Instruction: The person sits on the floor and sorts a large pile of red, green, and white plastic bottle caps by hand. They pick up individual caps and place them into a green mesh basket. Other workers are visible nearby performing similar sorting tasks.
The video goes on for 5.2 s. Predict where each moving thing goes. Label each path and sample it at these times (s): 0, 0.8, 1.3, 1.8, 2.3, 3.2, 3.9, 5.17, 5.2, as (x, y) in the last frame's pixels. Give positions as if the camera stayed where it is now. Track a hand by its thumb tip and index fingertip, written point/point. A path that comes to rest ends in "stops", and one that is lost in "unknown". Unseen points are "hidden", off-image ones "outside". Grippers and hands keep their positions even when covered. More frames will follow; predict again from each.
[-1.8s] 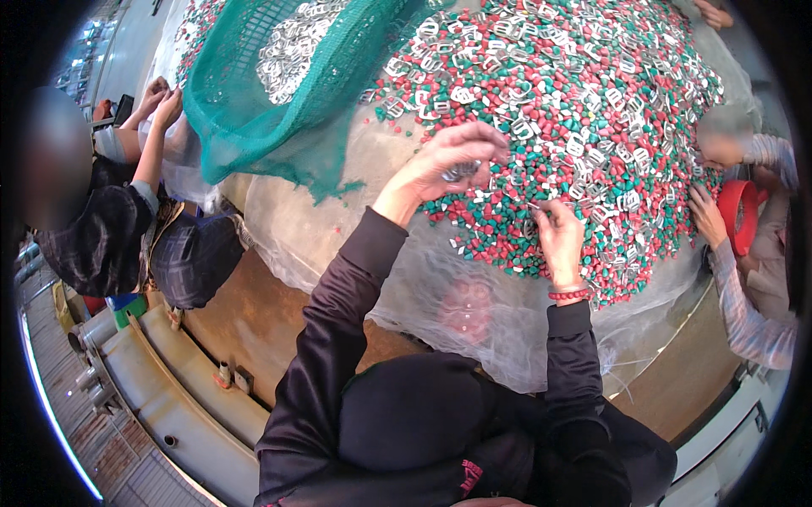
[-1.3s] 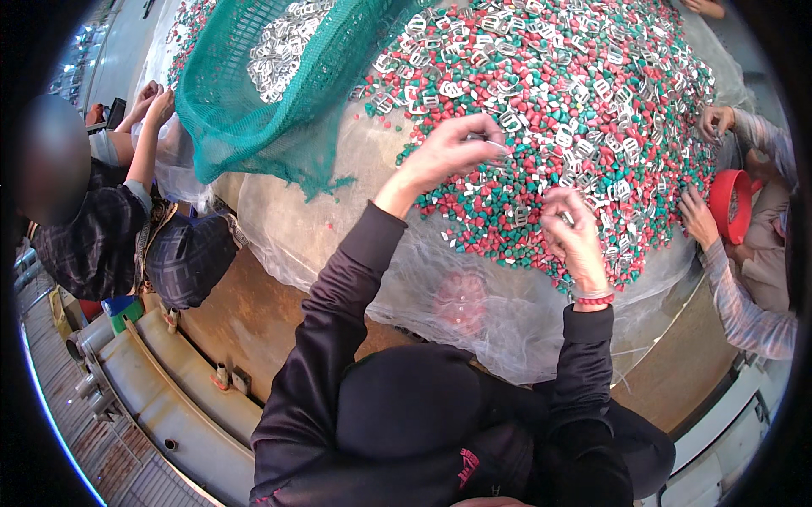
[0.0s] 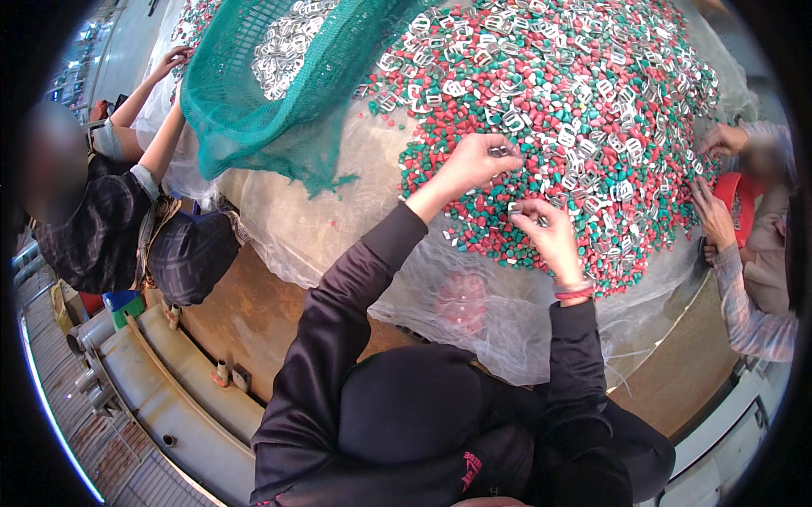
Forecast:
handful of silver metal buckles: (500, 152) (419, 139) (437, 148) (450, 155) (462, 148) (473, 170) (497, 213) (474, 140) (466, 139)
handful of silver metal buckles: (530, 214) (579, 187) (545, 187) (542, 201) (529, 195) (539, 189) hidden hidden hidden
left hand: (514, 165)/(511, 164) (407, 107)/(440, 103) (463, 168)/(459, 149) (464, 162)/(462, 147) (473, 148)/(479, 134) (486, 175)/(471, 164) (499, 174)/(518, 192) (485, 153)/(483, 143) (476, 146)/(472, 139)
right hand: (515, 216)/(517, 207) (574, 197)/(587, 182) (521, 180)/(532, 157) (546, 173)/(534, 175) (523, 191)/(526, 180) (528, 187)/(532, 186) (504, 214)/(490, 182) (530, 186)/(530, 191) (534, 181)/(531, 191)

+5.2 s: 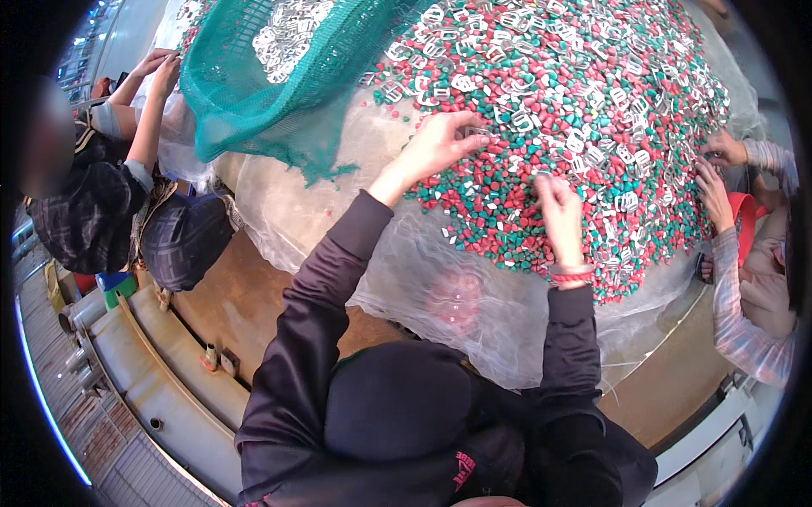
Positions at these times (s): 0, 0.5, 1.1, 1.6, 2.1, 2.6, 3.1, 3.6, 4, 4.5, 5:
handful of silver metal buckles: (472, 132) hidden hidden hidden hidden (470, 156) (478, 144) (486, 133) (513, 189) hidden hidden
handful of silver metal buckles: hidden hidden hidden (542, 175) (595, 214) (511, 213) (594, 220) (572, 220) (558, 220) (644, 245) (578, 198)
left hand: (481, 140)/(479, 132) (513, 215)/(524, 205) (518, 177)/(538, 161) (494, 173)/(503, 145) (503, 178)/(494, 156) (484, 120)/(492, 148) (519, 154)/(513, 146) (509, 135)/(508, 125) (524, 211)/(518, 196) (488, 185)/(486, 177) (516, 153)/(507, 144)
right hand: (538, 180)/(534, 190) (568, 205)/(563, 184) (535, 260)/(521, 235) (544, 178)/(544, 174) (597, 213)/(592, 181) (510, 214)/(516, 214) (611, 205)/(602, 207) (534, 177)/(538, 165) (562, 211)/(553, 225) (658, 246)/(663, 219) (563, 192)/(566, 192)

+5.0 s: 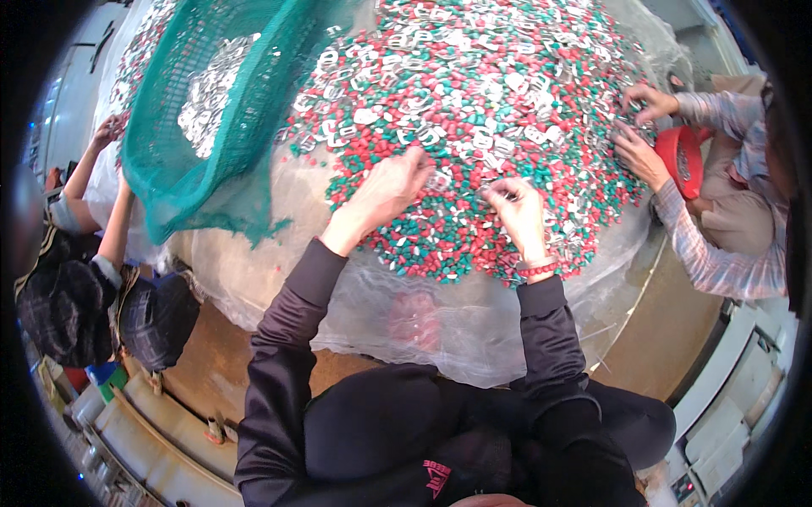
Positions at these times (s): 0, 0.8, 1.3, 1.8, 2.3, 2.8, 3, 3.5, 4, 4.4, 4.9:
handful of silver metal buckles: (505, 194) (583, 247) (471, 223) (549, 217) hidden hidden hidden hidden hidden hidden hidden
handful of silver metal buckles: hidden hidden hidden hidden hidden hidden hidden hidden (440, 127) (525, 84) (464, 192)
left hand: (428, 171)/(419, 165) (450, 206)/(438, 190) (453, 171)/(461, 174) (474, 192)/(464, 201) (415, 173)/(440, 170) (202, 53)/(168, 54) (353, 63)/(317, 24) (423, 200)/(437, 166) (440, 142)/(438, 108) (533, 93)/(537, 46) (471, 203)/(465, 187)
right hand: (488, 193)/(491, 191) (601, 212)/(580, 228) (470, 222)/(472, 225) (567, 191)/(549, 183) (464, 222)/(463, 194) (532, 269)/(582, 230) (491, 257)/(538, 226) (513, 181)/(507, 152) (572, 181)/(577, 161) (631, 211)/(640, 198) (622, 218)/(611, 202)

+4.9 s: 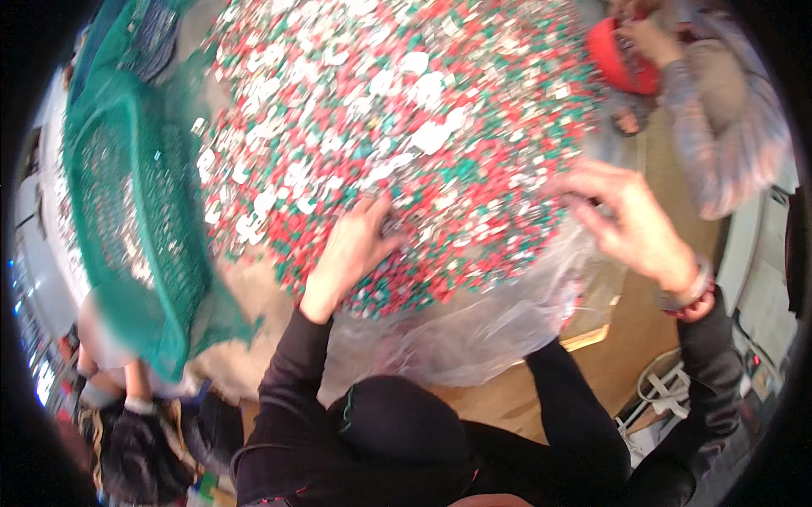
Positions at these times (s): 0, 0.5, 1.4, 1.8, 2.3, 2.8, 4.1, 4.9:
handful of silver metal buckles: (391, 226) (490, 208) (409, 183) (397, 205) (349, 276) (365, 209) (386, 252) (383, 257)
left hand: (403, 233)/(390, 220) (478, 207)/(484, 195) (395, 206)/(387, 196) (384, 221)/(389, 202) (363, 240)/(354, 259) (370, 214)/(357, 223) (378, 258)/(374, 250) (355, 259)/(365, 246)
right hand: (570, 203)/(548, 189) (514, 199)/(479, 193) (428, 206)/(412, 184) (419, 201)/(406, 193) (455, 199)/(447, 194) (433, 215)/(441, 212) (394, 259)/(401, 252) (403, 244)/(396, 235)

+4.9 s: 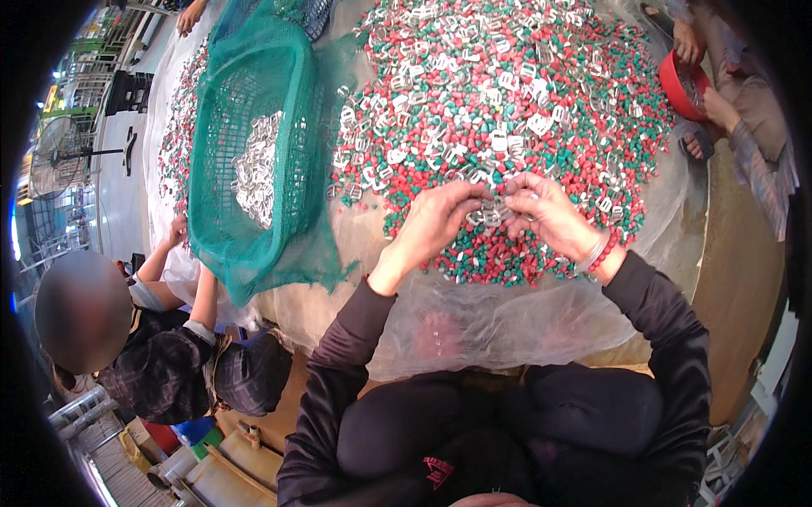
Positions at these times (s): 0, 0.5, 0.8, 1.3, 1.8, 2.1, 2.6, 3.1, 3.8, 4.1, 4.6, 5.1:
handful of silver metal buckles: (494, 207) (493, 199) (485, 198) (466, 195) (446, 192) (453, 203) (436, 211) (443, 197) (451, 181) (422, 203) (454, 189) (436, 196)
handful of silver metal buckles: hidden hidden hidden hidden (552, 184) (565, 185) (587, 186) (544, 169) (491, 151) (515, 160) (564, 180) (553, 182)
left hand: (471, 205)/(481, 195) (479, 195)/(487, 185) (473, 207)/(483, 200) (433, 166)/(431, 146) (444, 162)/(462, 170) (471, 207)/(454, 203) (444, 184)/(457, 188) (465, 206)/(456, 190) (464, 186)/(456, 179) (420, 181)/(433, 189) (465, 186)/(463, 180) (456, 167)/(462, 164)
right hand: (512, 197)/(507, 191) (505, 191)/(497, 190) (491, 202)/(483, 199) (528, 173)/(520, 167) (526, 159)/(512, 159) (539, 222)/(542, 203) (583, 158)/(580, 184) (543, 226)/(544, 218) (488, 165)/(483, 155) (503, 205)/(500, 194) (565, 169)/(542, 154) (545, 175)/(526, 165)

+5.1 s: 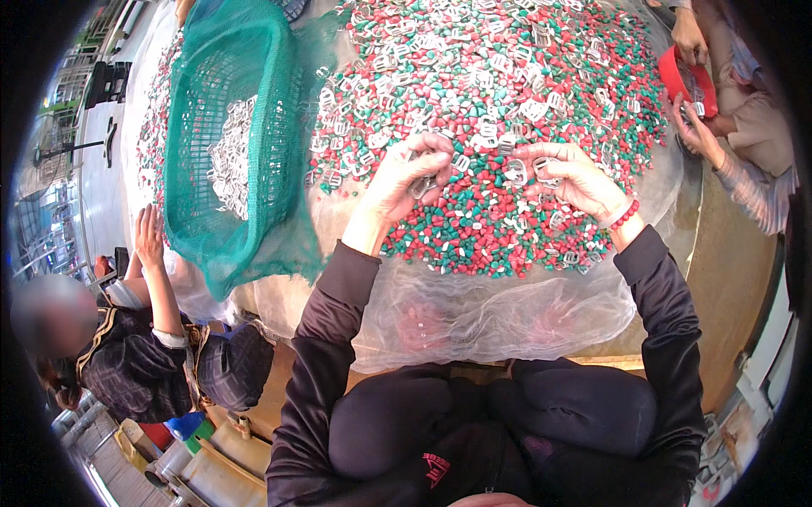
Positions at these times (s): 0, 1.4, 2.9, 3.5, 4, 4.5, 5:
handful of silver metal buckles: (421, 185) (435, 171) (485, 295) (493, 175) (445, 198) (442, 186) (439, 176)
handful of silver metal buckles: (547, 171) (563, 189) (542, 187) (548, 200) (568, 211) (588, 223) (553, 214)
left hand: (444, 154)/(450, 150) (451, 176)/(459, 169) (524, 280)/(525, 291) (493, 180)/(500, 160) (466, 176)/(471, 182) (502, 225)/(501, 215) (460, 188)/(445, 181)
right hand: (540, 164)/(518, 153) (557, 175)/(543, 184) (525, 168)/(505, 164) (537, 214)/(522, 201) (530, 184)/(522, 183) (572, 245)/(574, 241) (541, 203)/(543, 218)

